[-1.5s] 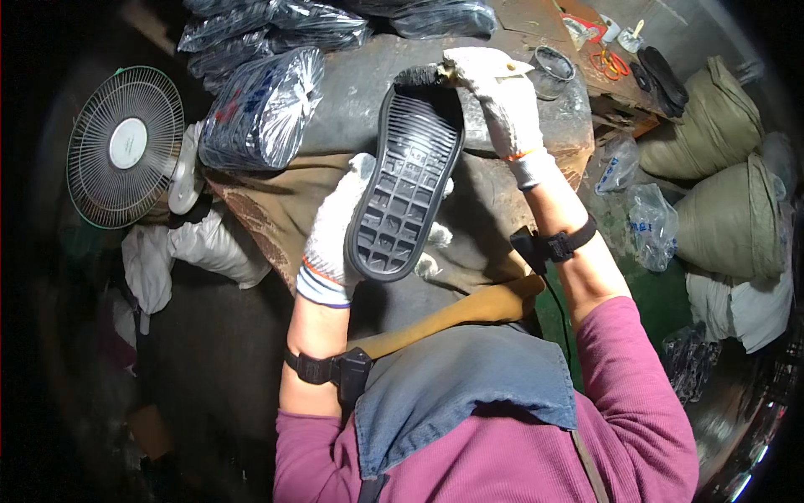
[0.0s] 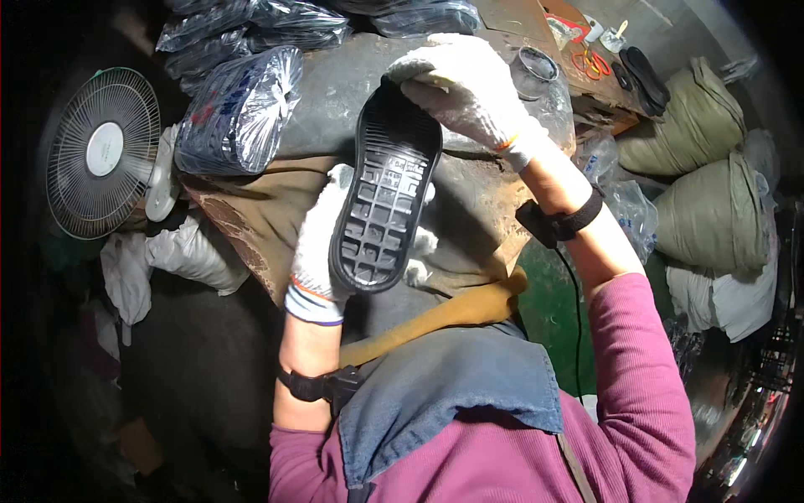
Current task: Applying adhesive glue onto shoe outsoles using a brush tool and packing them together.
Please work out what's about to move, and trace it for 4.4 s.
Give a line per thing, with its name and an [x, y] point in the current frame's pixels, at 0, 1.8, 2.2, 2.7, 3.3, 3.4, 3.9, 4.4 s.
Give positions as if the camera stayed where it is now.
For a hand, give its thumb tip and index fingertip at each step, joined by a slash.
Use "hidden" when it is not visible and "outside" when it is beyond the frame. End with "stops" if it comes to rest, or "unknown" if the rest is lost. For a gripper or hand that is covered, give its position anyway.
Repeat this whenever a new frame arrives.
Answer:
wooden-handled glue brush: [430, 79] [397, 154] [377, 116] [430, 101] [565, 66] [561, 68] [554, 63] [557, 60]
black rubber outsole: [387, 189] [337, 228] [261, 321] hidden hidden hidden hidden hidden
black rubber outsole: hidden hidden [372, 193] [372, 193] [374, 199] [371, 198] [345, 184] [347, 196]
left hand: [329, 173]/[405, 173] [330, 223]/[336, 199] [242, 338]/[274, 320] [211, 286]/[196, 280] [355, 197]/[348, 180] [347, 200]/[345, 184] [339, 190]/[303, 167] [323, 195]/[342, 178]
right hand: [403, 87]/[397, 79] [390, 168]/[383, 153] [383, 115]/[377, 101] [442, 99]/[435, 81] [566, 68]/[564, 57] [557, 64]/[554, 57] [562, 65]/[554, 57] [570, 64]/[567, 56]

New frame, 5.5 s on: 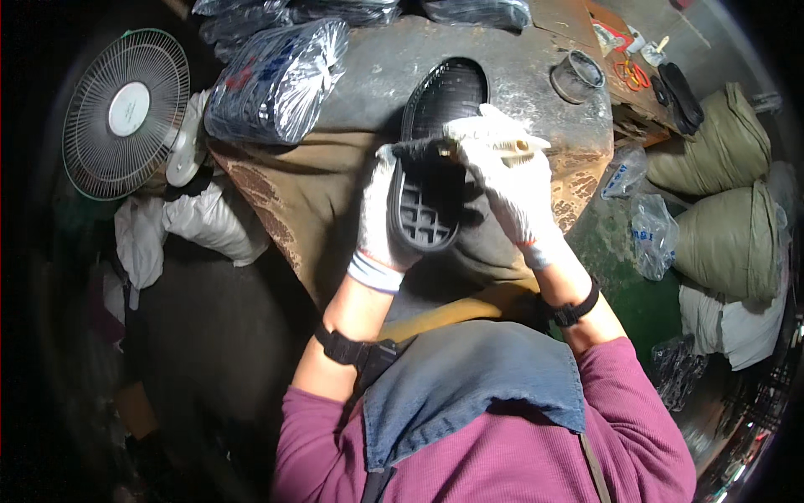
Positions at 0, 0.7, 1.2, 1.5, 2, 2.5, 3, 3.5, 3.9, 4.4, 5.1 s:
wooden-handled glue brush: [467, 148] [533, 110] [493, 79] [498, 94] [415, 233] [439, 188] [460, 125] [523, 94] [608, 62] [598, 73] [554, 41]
black rubber outsole: [433, 163] [434, 152] [432, 171] [427, 172] [387, 157] [392, 197] [327, 264] hidden hidden hidden hidden
black rubber outsole: [434, 173] [434, 173] [434, 173] [434, 173] [434, 173] [434, 173] [434, 173] [434, 173] [434, 173] [433, 171] [446, 109]
left hand: [380, 151]/[442, 141] [389, 139]/[425, 132] [374, 159]/[447, 160] [379, 160]/[448, 156] [347, 162]/[402, 145] [378, 180]/[386, 164] [304, 262]/[340, 254] [205, 269]/[200, 271] [417, 192]/[390, 154] [414, 199]/[399, 184] [396, 105]/[473, 102]
right hand: [464, 148]/[462, 126] [524, 113]/[523, 102] [477, 81]/[477, 68] [487, 98]/[483, 85] [420, 244]/[402, 221] [425, 206]/[419, 184] [464, 130]/[459, 115] [544, 94]/[529, 75] [611, 69]/[607, 51] [600, 74]/[595, 68] [563, 60]/[558, 47]

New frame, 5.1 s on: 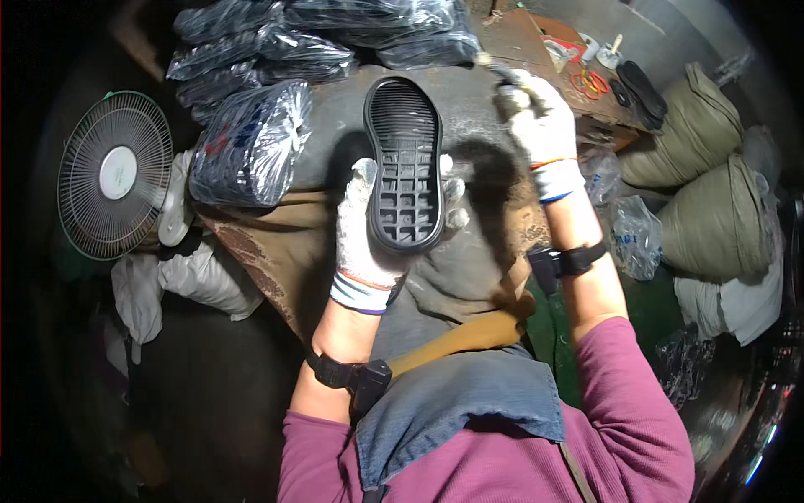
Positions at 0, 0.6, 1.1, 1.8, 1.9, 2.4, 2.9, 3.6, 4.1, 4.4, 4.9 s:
wooden-handled glue brush: [505, 73] [440, 158] [455, 221] [461, 121] [466, 119] [417, 203] [426, 253] [421, 147] [479, 126] [509, 93] [556, 90]
black rubber outsole: [404, 163] [407, 197] [397, 187] [415, 220] [407, 222] [396, 216] [358, 180] [310, 325] hidden hidden hidden
left hand: [360, 165]/[429, 152] [362, 193]/[422, 189] [354, 180]/[383, 167] [366, 210]/[427, 215] [360, 212]/[421, 213] [346, 220]/[391, 197] [310, 194]/[354, 181] [295, 332]/[329, 323] [195, 324]/[180, 315] [407, 206]/[416, 181] [382, 203]/[391, 200]
right hand: [515, 91]/[509, 79] [443, 159]/[434, 144] [450, 231]/[440, 213] [446, 127]/[440, 112] [456, 122]/[449, 107] [414, 216]/[406, 203] [424, 261]/[415, 244] [426, 146]/[418, 131] [501, 130]/[485, 108] [526, 108]/[515, 86] [550, 88]/[551, 82]

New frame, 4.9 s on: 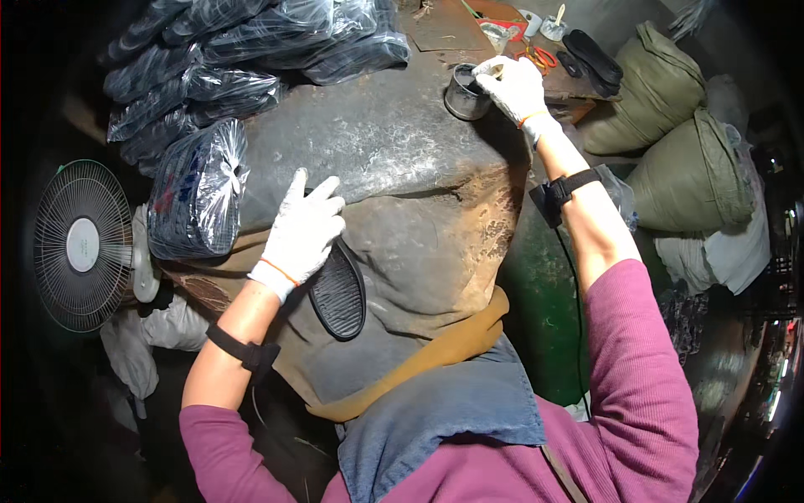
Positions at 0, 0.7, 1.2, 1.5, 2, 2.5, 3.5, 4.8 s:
wooden-handled glue brush: [490, 75] [514, 66] [409, 88] [368, 164] [401, 250] [429, 175] [370, 186] [409, 177]
black rubber outsole: [329, 268] [306, 176] [356, 201] [349, 213] [331, 204] [363, 241] [337, 253] [330, 320]
left hand: [326, 235]/[334, 229] [283, 210]/[318, 176] [306, 214]/[356, 192] [304, 226]/[351, 202] [281, 208]/[322, 195] [314, 247]/[354, 236] [304, 258]/[346, 233] [331, 316]/[339, 288]
right hand: [483, 75]/[483, 68] [524, 72]/[521, 66] [417, 91]/[404, 75] [364, 165]/[356, 155] [386, 268]/[378, 257] [419, 177]/[417, 170] [361, 208]/[351, 197] [396, 183]/[388, 172]

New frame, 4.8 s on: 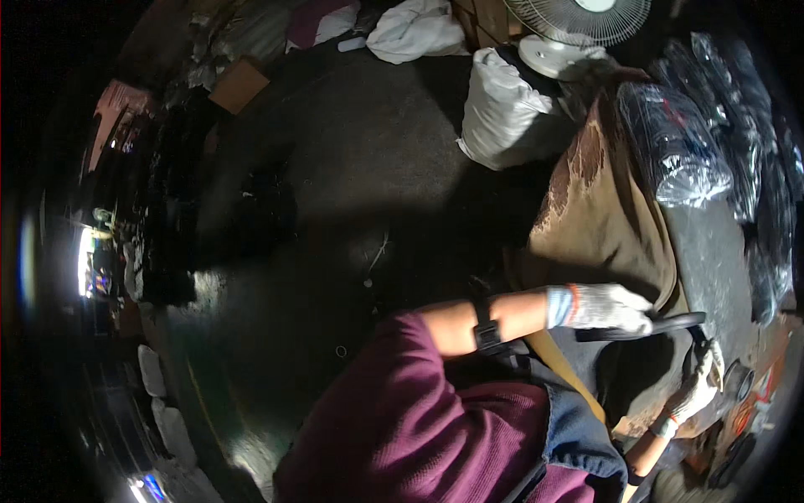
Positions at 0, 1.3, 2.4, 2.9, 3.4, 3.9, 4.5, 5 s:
wooden-handled glue brush: [707, 356] [766, 380] [749, 383] stops
clear printed plastic bag: [672, 142] [662, 132] [671, 246] [620, 317] [621, 316] [628, 325] [606, 314] [597, 312]
bundle of black outsoles: [671, 143] [654, 127] [668, 246] [618, 318] [619, 317] [631, 326] [601, 309] [591, 305]
left hand: [642, 327]/[650, 323] [644, 76]/[633, 63] [662, 223]/[668, 204] [671, 318]/[692, 293] [669, 314]/[676, 313] [571, 342]/[594, 344] [650, 259]/[665, 252] [659, 257]/[664, 249]
right hand: [709, 351]/[711, 339] [755, 390]/[762, 382] [685, 292]/[722, 292] [697, 316]/[705, 306] [689, 328]/[697, 322] [691, 331]/[698, 319] [654, 281]/[659, 275] [703, 270]/[706, 263]

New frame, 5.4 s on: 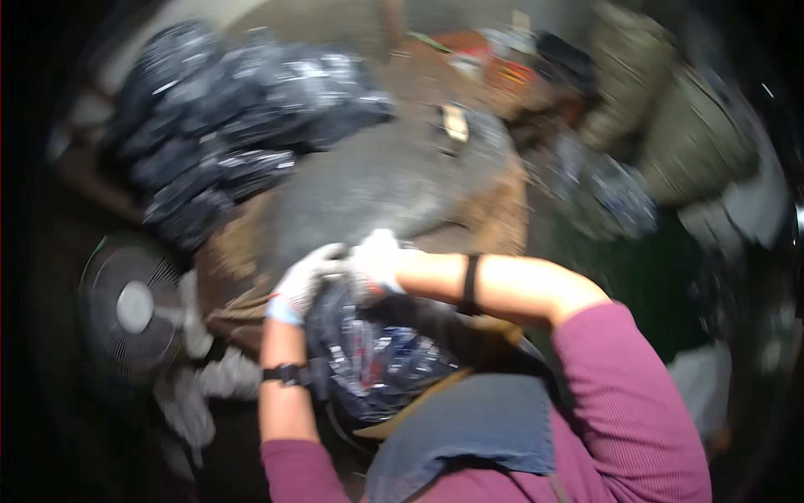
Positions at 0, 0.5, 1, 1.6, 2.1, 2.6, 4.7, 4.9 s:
clear printed plastic bag: [383, 346] [385, 341] [395, 344] [386, 340] [384, 337] [392, 338] [312, 266] [258, 171]
bundle of black outsoles: [383, 348] [378, 350] [386, 355] [376, 350] [375, 347] [386, 347] [365, 330] [365, 330]
left hand: [339, 267]/[341, 249] [358, 303]/[349, 255] [339, 276]/[341, 251] [364, 347]/[336, 307] [338, 325]/[331, 314] [331, 290]/[318, 288] [190, 266]/[198, 246] [175, 256]/[169, 221]
right hand: [366, 294]/[363, 282] [357, 270]/[359, 262] [353, 275]/[352, 266] [371, 251]/[361, 248] [374, 254]/[368, 248] [339, 271]/[343, 255] [310, 180]/[304, 181] [266, 137]/[254, 133]

